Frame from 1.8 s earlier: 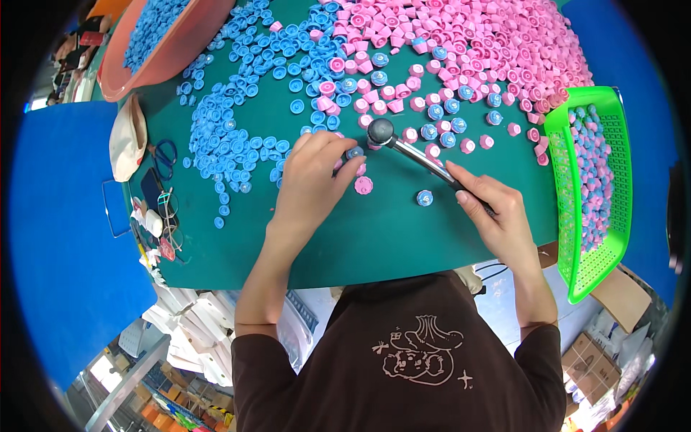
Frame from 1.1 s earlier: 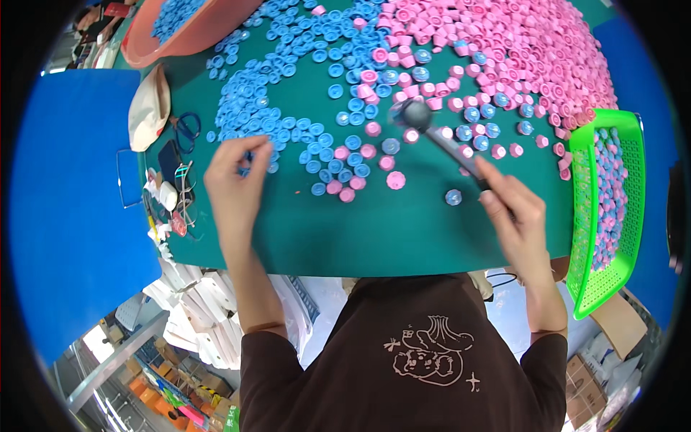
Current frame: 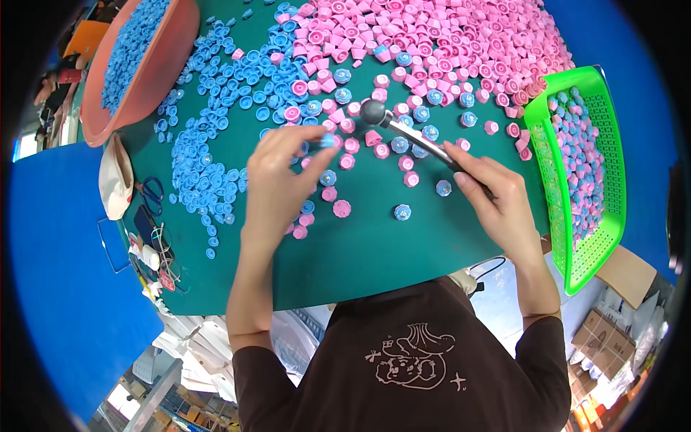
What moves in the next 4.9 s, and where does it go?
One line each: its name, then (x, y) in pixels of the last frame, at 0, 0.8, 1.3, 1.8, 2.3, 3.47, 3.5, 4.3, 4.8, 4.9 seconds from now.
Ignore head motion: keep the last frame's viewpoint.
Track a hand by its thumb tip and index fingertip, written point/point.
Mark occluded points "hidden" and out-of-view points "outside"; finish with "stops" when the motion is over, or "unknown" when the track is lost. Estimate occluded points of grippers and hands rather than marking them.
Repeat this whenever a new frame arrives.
small black-handled mallet: (417, 138) (442, 141) (411, 145) (441, 115) (409, 106) (408, 106) (409, 105) (452, 94) (476, 122) (469, 123)
blue plastic cap: (327, 140) (359, 133) stops
blue plastic cap: hidden hidden hidden (270, 133) (259, 129) (364, 96) stops
left hand: (333, 154)/(324, 133) (357, 144)/(355, 124) (333, 141)/(325, 119) (273, 143)/(266, 130) (263, 134)/(254, 124) (279, 96)/(270, 84) (261, 99)/(253, 89) (263, 124)/(262, 112) (274, 129)/(269, 115) (265, 126)/(257, 110)
right hand: (461, 178)/(450, 145) (471, 185)/(467, 152) (457, 190)/(448, 155) (476, 159)/(468, 125) (456, 145)/(443, 114) (457, 151)/(444, 114) (458, 150)/(444, 113) (488, 139)/(481, 106) (504, 168)/(500, 137) (502, 167)/(498, 135)

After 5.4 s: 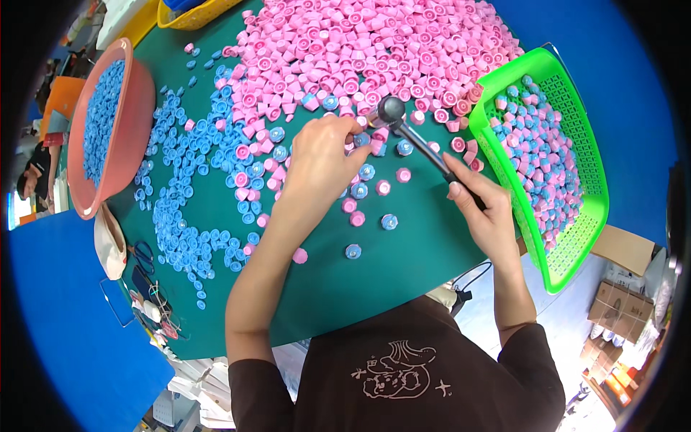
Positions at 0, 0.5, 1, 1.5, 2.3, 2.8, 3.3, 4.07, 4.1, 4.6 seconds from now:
small black-handled mallet: (423, 148) (423, 156) (439, 139) (432, 147) (413, 149) (446, 142) (431, 141) (428, 151) (426, 151) (417, 134)
blue plastic cap: hidden hidden hidden hidden (199, 209) (205, 202) (359, 135) (373, 128) stops
left hand: (364, 147)/(356, 130) (369, 151)/(356, 127) (196, 186)/(183, 174) (204, 187)/(195, 183) (198, 211)/(194, 202) (207, 209)/(201, 198) (354, 148)/(343, 129) (364, 144)/(354, 126) (357, 143)/(347, 124) (205, 194)/(198, 185)
right hand: (450, 188)/(446, 157) (450, 194)/(445, 163) (463, 190)/(457, 157) (458, 187)/(453, 156) (449, 186)/(441, 157) (463, 185)/(461, 160) (454, 188)/(455, 154) (455, 197)/(450, 161) (455, 197)/(451, 161) (452, 176)/(444, 143)

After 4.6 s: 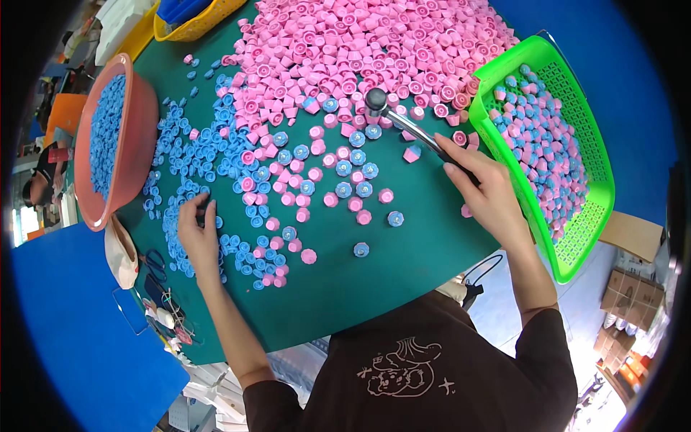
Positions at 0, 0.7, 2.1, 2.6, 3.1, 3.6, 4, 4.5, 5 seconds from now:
small black-handled mallet: (415, 132) (410, 145) (425, 143) (411, 138) (397, 138) (404, 136) (392, 142) (404, 135) (399, 152)
blue plastic cap: hidden (219, 180) (367, 126) hidden hidden hidden hidden hidden hidden
blue plastic cap: hidden hidden hidden hidden hidden hidden (211, 195) (302, 147) (343, 138)
left hand: (212, 203)/(204, 195) (225, 185)/(216, 176) (367, 137)/(361, 120) (230, 160)/(221, 153) (209, 194)/(202, 188) (203, 188)/(199, 189) (214, 199)/(207, 189) (303, 160)/(294, 142) (341, 151)/(336, 134)
right hand: (452, 171)/(442, 139) (450, 187)/(439, 154) (453, 184)/(447, 151) (448, 179)/(437, 145) (437, 175)/(422, 143) (440, 180)/(428, 147) (434, 179)/(422, 148) (437, 178)/(429, 146) (435, 190)/(425, 155)

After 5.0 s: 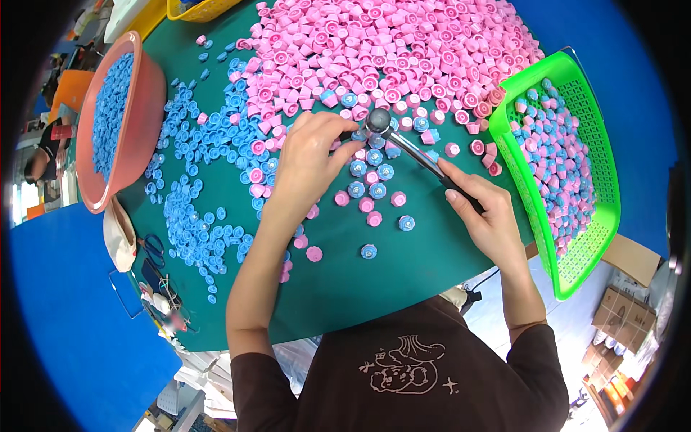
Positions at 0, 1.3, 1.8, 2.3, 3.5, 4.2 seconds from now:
small black-handled mallet: (417, 154) (413, 121) (419, 123) (432, 128) (422, 122) (418, 130)
blue plastic cap: hidden hidden hidden hidden (317, 120) (355, 109)
left hand: (356, 148)/(352, 130) (221, 194)/(214, 184) (240, 171)/(227, 160) (196, 176)/(185, 170) (316, 132)/(304, 115) (357, 123)/(350, 101)
right hand: (449, 196)/(443, 161) (446, 165)/(436, 133) (452, 169)/(446, 135) (460, 172)/(457, 140) (453, 170)/(447, 136) (450, 174)/(443, 139)

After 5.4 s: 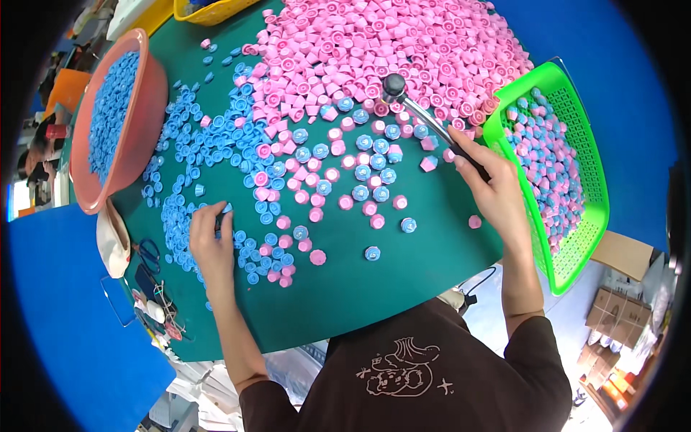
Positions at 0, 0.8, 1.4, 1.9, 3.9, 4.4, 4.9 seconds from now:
small black-handled mallet: (430, 121) (437, 126) (427, 132) (455, 120) (445, 128) stops
blue plastic cap: (227, 208) (381, 88) hidden hidden hidden hidden hidden
left hand: (231, 215)/(222, 205) (374, 116)/(373, 90) (352, 109)/(345, 78) (226, 227)/(221, 219) (385, 111)/(376, 90) (275, 120)/(261, 109) (214, 179)/(207, 175)
right hand: (457, 162)/(453, 131) (459, 168)/(456, 136) (456, 176)/(448, 145) (471, 166)/(472, 134) (468, 177)/(465, 143) (472, 171)/(469, 137) (464, 170)/(460, 139)

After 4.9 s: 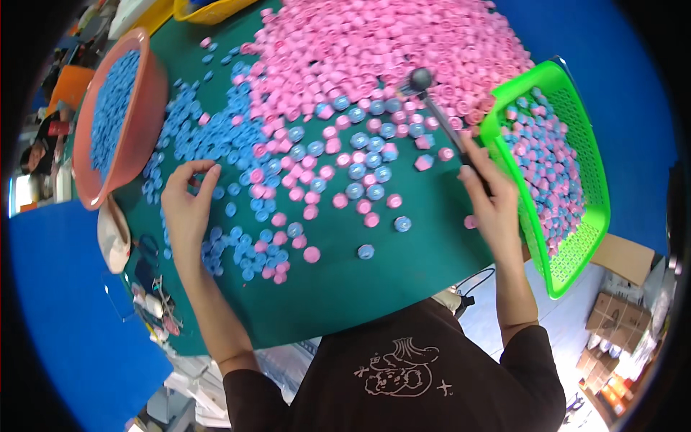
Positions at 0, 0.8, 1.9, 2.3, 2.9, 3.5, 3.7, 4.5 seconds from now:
small black-handled mallet: (446, 125) (452, 125) (425, 110) (422, 109) (434, 101) (332, 110) (332, 103) (358, 107)
blue plastic cap: hidden (201, 205) (375, 86) (372, 87) (372, 87) hidden hidden hidden
blue plastic cap: hidden hidden hidden hidden (226, 190) (226, 177) (225, 176) (294, 108)
left hand: (216, 172)/(209, 168) (208, 208)/(199, 199) (371, 101)/(364, 88) (359, 98)/(352, 77) (229, 206)/(219, 191) (227, 186)/(221, 175) (229, 185)/(221, 173) (297, 118)/(287, 105)
right hand: (465, 171)/(462, 140) (466, 173)/(467, 142) (448, 154)/(445, 121) (452, 154)/(448, 120) (452, 148)/(451, 115) (379, 138)/(360, 111) (381, 136)/(362, 104) (396, 143)/(384, 111)

